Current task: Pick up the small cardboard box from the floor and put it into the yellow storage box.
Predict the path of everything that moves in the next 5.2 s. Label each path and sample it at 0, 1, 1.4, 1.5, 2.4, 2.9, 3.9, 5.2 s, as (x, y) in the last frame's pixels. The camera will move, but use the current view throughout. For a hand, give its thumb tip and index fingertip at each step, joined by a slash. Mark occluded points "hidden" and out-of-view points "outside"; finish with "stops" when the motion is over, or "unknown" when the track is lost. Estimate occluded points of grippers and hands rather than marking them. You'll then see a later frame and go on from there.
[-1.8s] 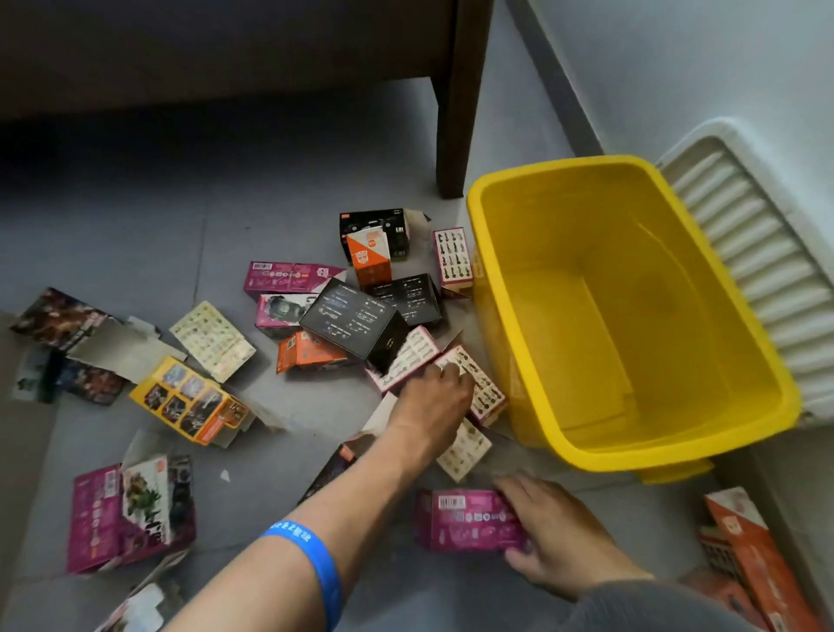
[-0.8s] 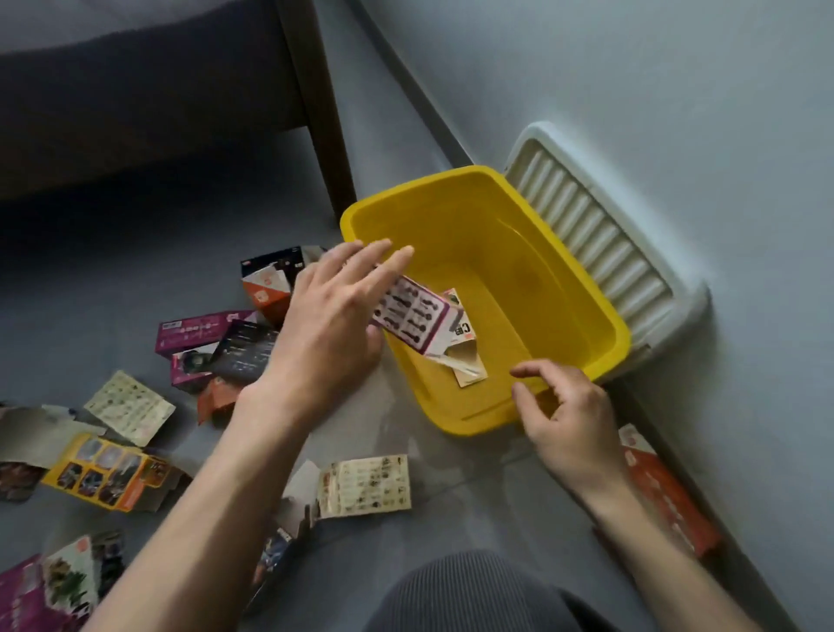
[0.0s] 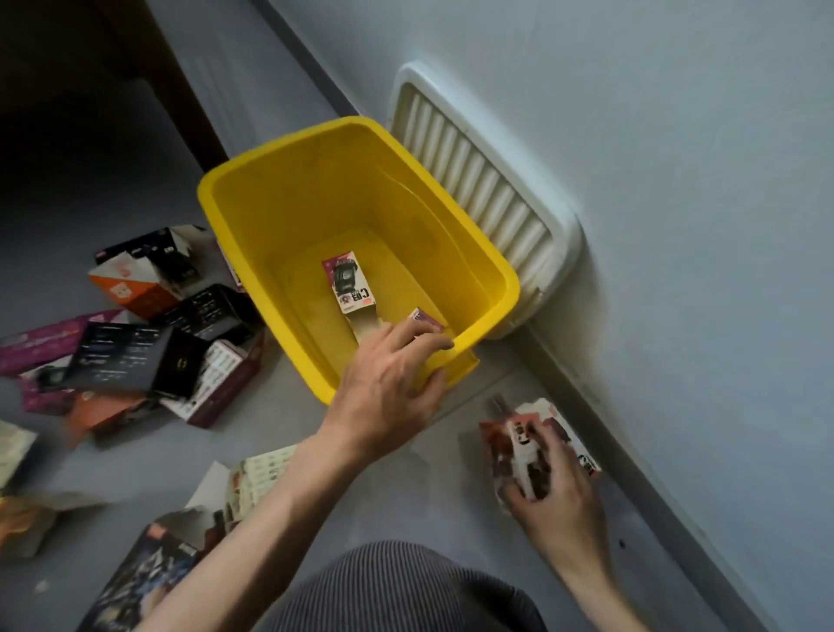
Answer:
pink and white toy box: (212, 382) (212, 382) (212, 382) (219, 360) (147, 314) (258, 340) stops
cream patterned box: (265, 477) (265, 477) (265, 477) (265, 477) (297, 365) (429, 280) (429, 280) hidden
orange toy box: (519, 456) (290, 268) stops
orange toy box: (563, 437) (523, 389) (311, 286) (242, 317) hidden hidden hidden hidden
orange toy box: (107, 412) (107, 412) (107, 412) (107, 412) (107, 412) (107, 412) (122, 404) (274, 337)
yellow picture box: (20, 524) (20, 524) (20, 524) (20, 524) (20, 524) (20, 524) (5, 513) (283, 220)
left hand: (433, 353)/(438, 336) (319, 328)/(342, 311) (235, 349)/(246, 336) (226, 385)/(230, 370) (147, 323)/(111, 318) (139, 277)/(183, 329) (12, 517)/outside (263, 309)/(254, 266)
right hand: (503, 466)/(539, 411) (513, 406)/(560, 362) (286, 304)/(319, 225) (240, 390)/(231, 342) (215, 392)/(249, 310) (269, 284)/(287, 258) (115, 455)/(144, 406) (308, 208)/(327, 216)

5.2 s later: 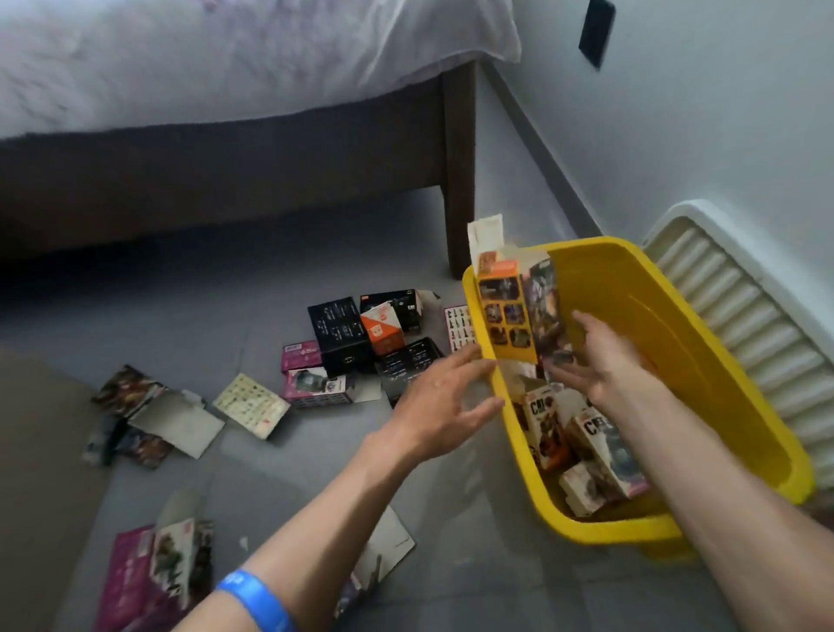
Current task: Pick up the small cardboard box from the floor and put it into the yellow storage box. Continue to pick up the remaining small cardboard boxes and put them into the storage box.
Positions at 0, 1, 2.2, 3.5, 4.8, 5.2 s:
yellow picture box: (511, 310) (534, 330) (541, 315) stops
dark box with blue robot art: (349, 593) hidden (454, 352) hidden hidden hidden
pink box with green robot art: (182, 560) (182, 560) (254, 479) (509, 366) stops
pink box with green robot art: (128, 576) (128, 576) (128, 576) (128, 576) (150, 599) (204, 586)
cream patterned box: (252, 405) (252, 405) (252, 405) (252, 405) (237, 423) (253, 463)
left hand: (502, 397)/(499, 354) (486, 443)/(500, 393) (289, 469)/(262, 445) (254, 492)/(230, 448) (194, 604)/(143, 621) (230, 595)/(185, 603)
right hand: (557, 314)/(565, 322) (536, 344)/(541, 314) (477, 366)/(514, 330) (322, 471)/(314, 438) (244, 450)/(248, 415) (262, 495)/(267, 455)

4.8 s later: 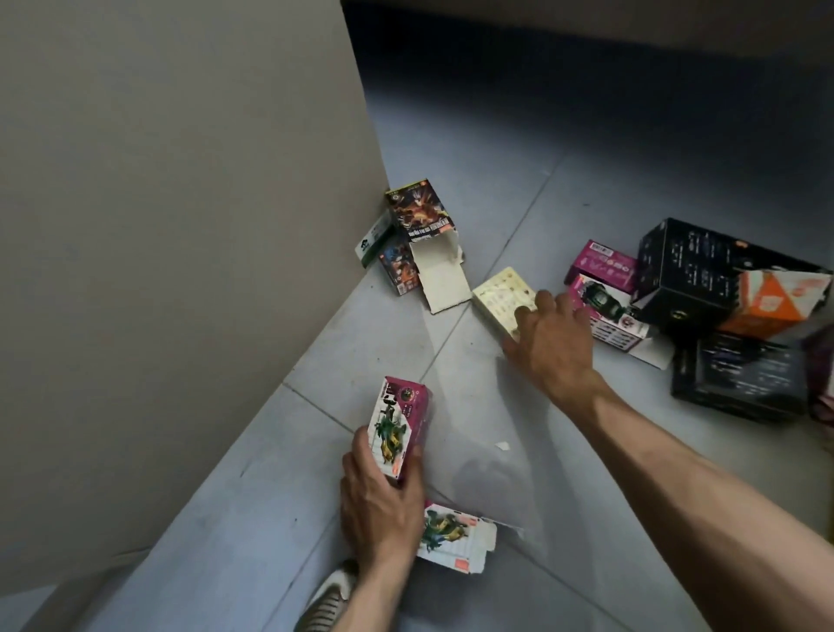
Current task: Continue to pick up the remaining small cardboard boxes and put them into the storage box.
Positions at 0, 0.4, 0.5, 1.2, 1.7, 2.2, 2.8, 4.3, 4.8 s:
pink box with green robot art: (397, 426) (453, 458) (455, 454) outside hidden hidden hidden hidden hidden
pink box with green robot art: (450, 534) (471, 551) (476, 539) (731, 485) outside outside outside outside hidden
cream patterned box: (508, 302) (510, 356) (532, 384) outside hidden outside outside outside hidden
left hand: (420, 452)/(372, 430) (457, 473)/(409, 442) (454, 462)/(403, 438) (724, 401)/(619, 365) outside outside outside outside (533, 323)/(538, 298)
right hand: (505, 336)/(521, 301) (507, 395)/(525, 356) (517, 408)/(544, 374) outside unknown

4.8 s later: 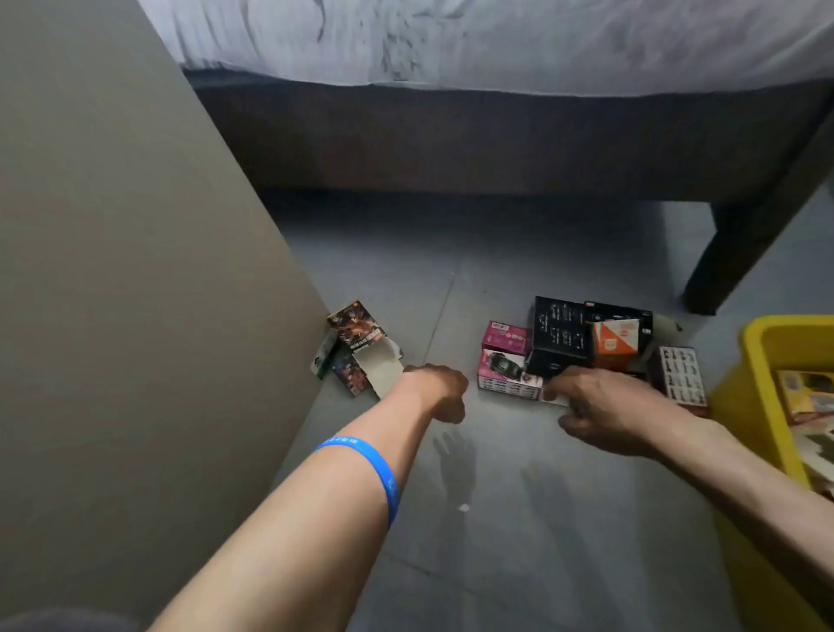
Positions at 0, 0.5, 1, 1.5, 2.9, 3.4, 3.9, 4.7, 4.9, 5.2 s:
dark box with fiery robot art: (356, 326) (359, 326) (447, 378) (465, 405) outside outside stops
large black box with white text: (558, 336) (558, 336) (558, 336) (558, 336) (558, 336) (558, 336) (552, 352) (614, 325) (765, 298) outside
large black box with white text: (623, 396) (623, 396) (623, 396) (623, 396) (623, 396) (614, 402) (604, 408) (723, 430) outside outside
left hand: (452, 400)/(454, 379) (381, 353)/(362, 314) (450, 409)/(455, 381) (458, 413)/(464, 372) outside (676, 375)/(673, 336) (588, 403)/(565, 374) (648, 365)/(605, 318) (777, 362)/(759, 290) outside
right hand: (547, 409)/(532, 387) (485, 399)/(469, 377) (498, 414)/(474, 373) (550, 431)/(536, 399) outside (775, 364)/(777, 354) (634, 423)/(627, 366) (712, 500)/(770, 381) outside outside

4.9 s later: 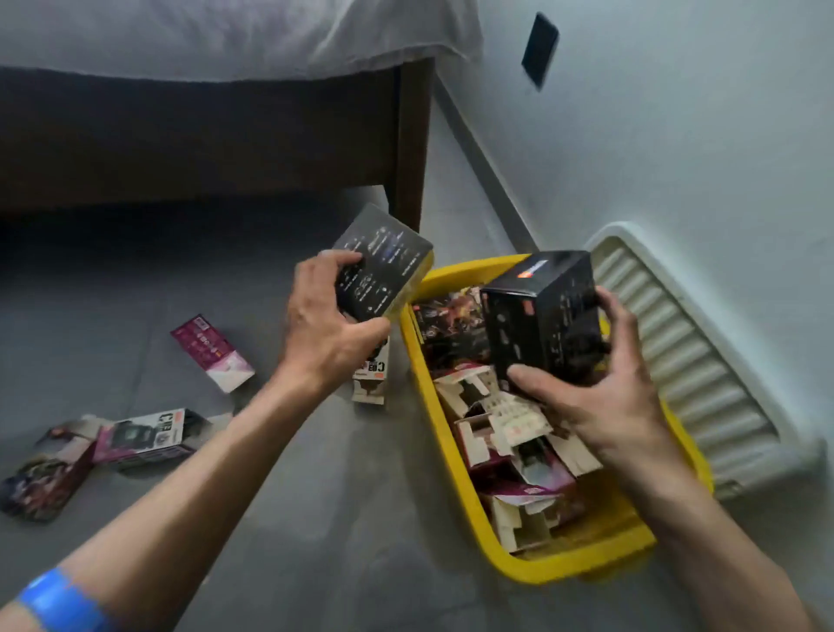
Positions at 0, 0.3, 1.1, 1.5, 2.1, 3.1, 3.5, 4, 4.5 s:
large black box with white text: (380, 265) (507, 323) (506, 359) (468, 346) (499, 356) stops
large black box with white text: (543, 321) (557, 370) (571, 341) (570, 355) stops
orange and white toy box: (326, 334) (326, 334) (326, 334) (326, 334) (323, 348) (320, 345) (481, 346) (566, 375) (523, 425)
pink and white toy box: (373, 367) (373, 367) (373, 367) (373, 367) (369, 354) (347, 483) (572, 436) (589, 487) (589, 487)
left hand: (389, 320)/(358, 260) (506, 386)/(495, 323) (502, 399)/(500, 343) (441, 350)/(431, 318) (328, 377)/(326, 320) (321, 337)/(289, 310) (473, 327)/(447, 303) (554, 377)/(519, 337) (502, 464)/(490, 430)
right hand: (513, 374)/(592, 284) (550, 404)/(581, 328) (558, 381)/(591, 348) (461, 339)/(469, 325) (355, 404)/(350, 351) (386, 494)/(390, 492) (671, 462)/(681, 465) (602, 426)/(606, 347) (525, 421)/(539, 406)

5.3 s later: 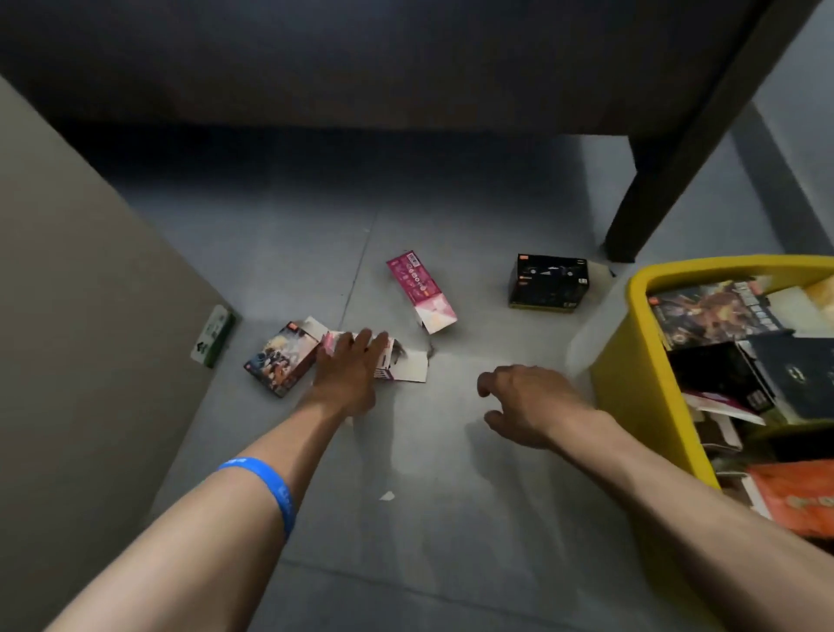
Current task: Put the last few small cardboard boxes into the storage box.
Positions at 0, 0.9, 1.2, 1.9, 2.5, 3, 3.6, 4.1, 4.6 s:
pink box with green car art: (421, 291) (515, 330) (555, 357) outside outside outside outside outside outside
pink box with green car art: (361, 353) (351, 380) (364, 365) (656, 257) outside outside (752, 429) (805, 475) outside
left hand: (374, 386)/(381, 337) (373, 387)/(359, 364) (381, 388)/(366, 350) (702, 256)/(654, 177) outside (830, 420)/outside (810, 501)/(788, 470) outside/(827, 398) (805, 431)/(784, 410)
right hand: (488, 403)/(482, 383) (455, 364)/(450, 353) (526, 386)/(515, 355) outside outside outside outside outside outside

